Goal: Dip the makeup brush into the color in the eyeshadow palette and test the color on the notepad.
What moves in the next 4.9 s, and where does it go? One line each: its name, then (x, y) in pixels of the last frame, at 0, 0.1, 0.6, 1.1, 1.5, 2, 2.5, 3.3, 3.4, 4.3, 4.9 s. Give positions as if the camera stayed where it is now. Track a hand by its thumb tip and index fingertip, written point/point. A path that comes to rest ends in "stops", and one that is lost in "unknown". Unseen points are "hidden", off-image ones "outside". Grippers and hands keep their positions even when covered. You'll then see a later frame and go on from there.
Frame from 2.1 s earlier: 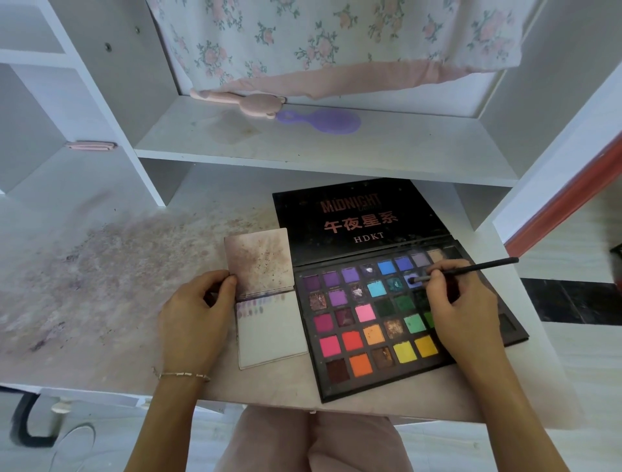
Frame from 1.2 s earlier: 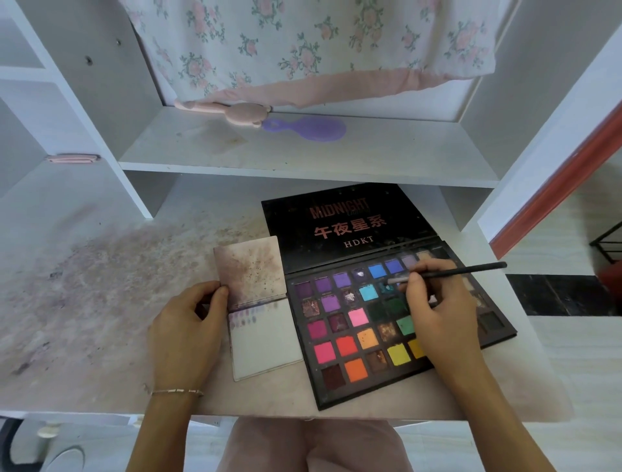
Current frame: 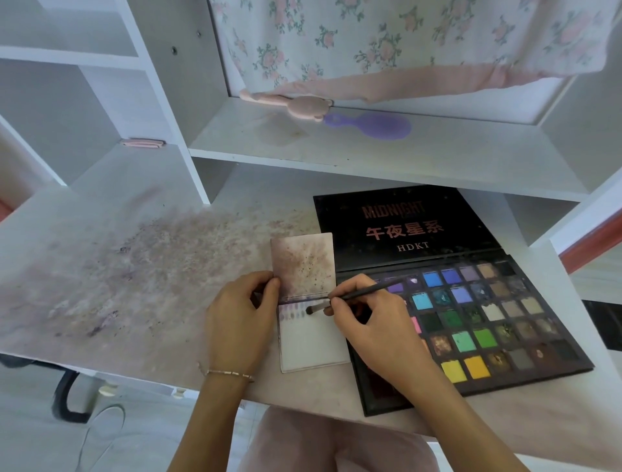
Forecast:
black makeup brush: (355, 294) (355, 296) (355, 293) (355, 294) (355, 295) (365, 288) (464, 313) (506, 294) (535, 287) (527, 292) (535, 295)
small stained notepad: (308, 301) (308, 301) (308, 301) (308, 301) (308, 301) (308, 301) (308, 301) (302, 288) stops
left hand: (272, 278)/(278, 277) (272, 277)/(278, 278) (273, 278)/(278, 280) (272, 277)/(279, 280) (272, 278)/(278, 280) (273, 277)/(279, 278) (272, 277)/(277, 277) (270, 265)/(274, 266) stops
right hand: (328, 299)/(327, 301) (327, 300)/(328, 304) (327, 298)/(328, 302) (327, 298)/(328, 301) (327, 299)/(328, 302) (335, 290)/(331, 289) (419, 300)/(417, 298) (461, 279)/(456, 277) (492, 275)/(486, 273) (494, 282)/(490, 280) (497, 285)/(495, 281)

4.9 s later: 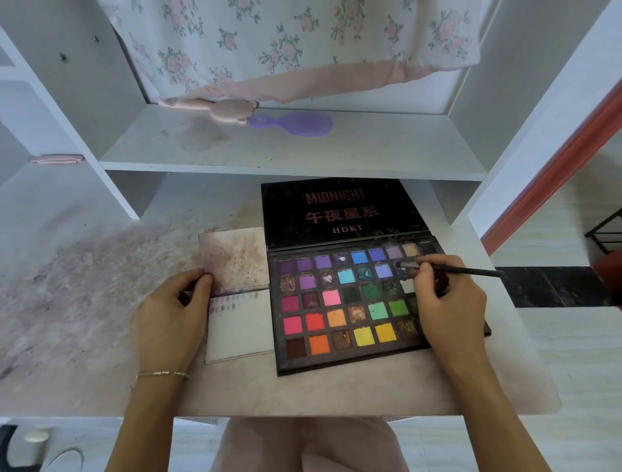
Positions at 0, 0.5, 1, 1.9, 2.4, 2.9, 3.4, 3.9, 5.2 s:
black makeup brush: (449, 269) (317, 282) (285, 283) (283, 286) (282, 285) (281, 285) (294, 279) (386, 280) (461, 275)
right hand: (419, 264)/(416, 261) (291, 285)/(290, 291) (261, 288)/(259, 290) (258, 290)/(259, 295) (258, 289)/(259, 294) (258, 288)/(258, 293) (269, 281)/(260, 281) (350, 266)/(343, 268) (432, 268)/(432, 264)

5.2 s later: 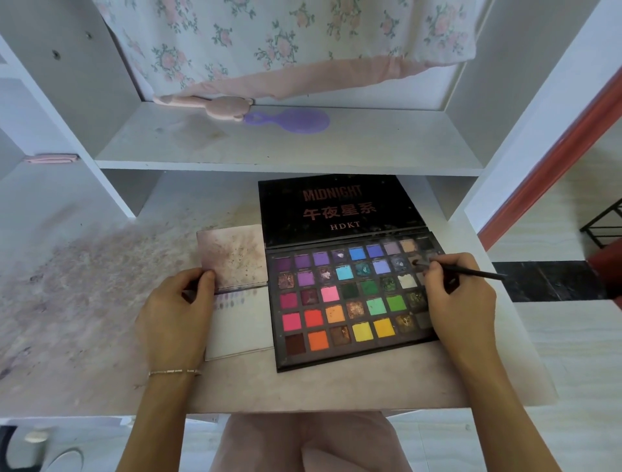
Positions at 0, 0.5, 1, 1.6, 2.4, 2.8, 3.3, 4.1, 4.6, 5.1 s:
black makeup brush: (459, 270) (466, 271) (372, 284) (290, 284) (286, 284) (287, 287) (287, 287) (398, 277) (467, 270) (475, 263)
left hand: (206, 271)/(209, 272) (206, 271)/(209, 272) (207, 271)/(212, 270) (206, 271)/(211, 268) (207, 271)/(211, 270) (206, 270)/(211, 271) (207, 270)/(212, 271) (230, 268)/(188, 229) (238, 279)/(224, 245) (253, 291)/(227, 246)
right hand: (430, 264)/(430, 260) (433, 262)/(434, 258) (335, 281)/(328, 284) (260, 288)/(259, 292) (260, 289)/(258, 293) (259, 291)/(257, 295) (261, 292)/(259, 294) (363, 269)/(353, 264) (435, 262)/(431, 255) (449, 257)/(448, 254)

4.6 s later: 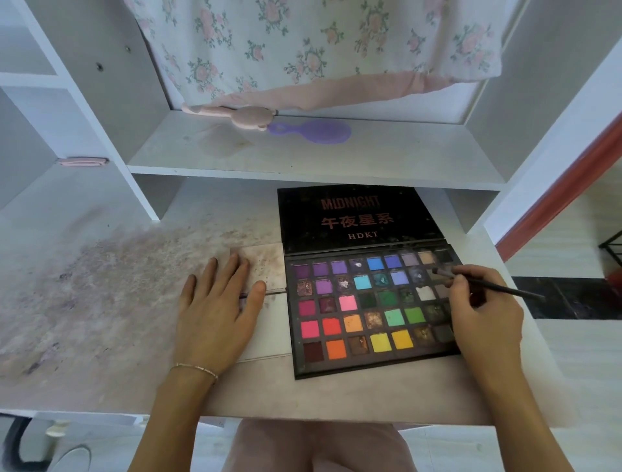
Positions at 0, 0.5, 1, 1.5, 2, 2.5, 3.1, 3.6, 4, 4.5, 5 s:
black makeup brush: (488, 284) (496, 278) (495, 279) (476, 285) (340, 288) (317, 288) (315, 291) (314, 290) (315, 292) (345, 279) (371, 298)
left hand: (259, 284)/(245, 251) (274, 297)/(247, 252) (281, 304)/(248, 253) (281, 303)/(247, 252) (280, 312)/(248, 247) (249, 322)/(237, 265) (248, 323)/(236, 264) (249, 323)/(237, 264) (250, 323)/(236, 263) (246, 321)/(234, 264) (233, 346)/(224, 284)
right hand: (455, 276)/(451, 269) (469, 270)/(468, 267) (468, 271)/(467, 268) (441, 276)/(440, 269) (310, 287)/(306, 291) (290, 292)/(288, 298) (287, 296)/(285, 301) (286, 295)/(284, 300) (286, 297)/(284, 301) (315, 273)/(302, 267) (334, 288)/(325, 288)

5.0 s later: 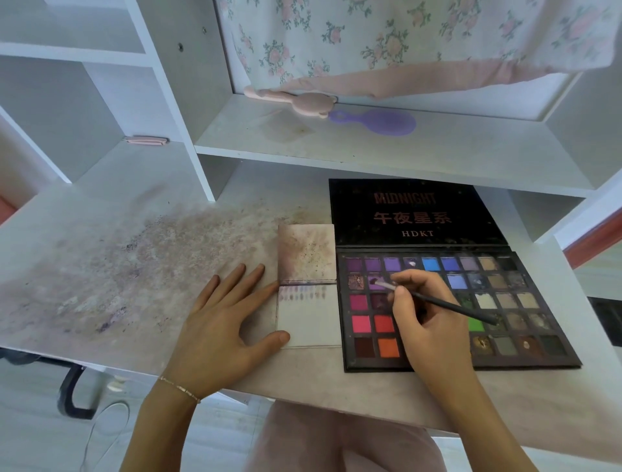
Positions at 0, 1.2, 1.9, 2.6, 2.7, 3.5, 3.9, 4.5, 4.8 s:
black makeup brush: (433, 301) (415, 301) (426, 296) (335, 293) stops
left hand: (287, 332)/(278, 269) (297, 337)/(287, 280) (290, 330)/(288, 285) (288, 330)/(287, 295) stops
right hand: (390, 286)/(386, 284) (379, 299)/(375, 306) (388, 292)/(382, 294) (308, 298)/(308, 300) stops

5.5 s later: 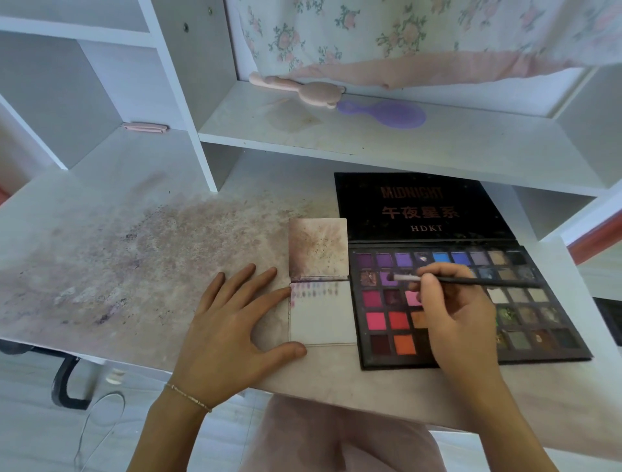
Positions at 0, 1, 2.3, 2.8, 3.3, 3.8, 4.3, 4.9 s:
black makeup brush: (443, 279) (454, 287) (352, 288) (348, 291) (347, 291) (347, 292) (347, 291) (356, 285)
right hand: (424, 275)/(413, 277) (415, 286)/(410, 293) (322, 291)/(323, 296) (319, 295)/(319, 299) (319, 296)/(320, 299) (318, 295)/(319, 299) (319, 294)/(320, 297) (326, 284)/(325, 287)

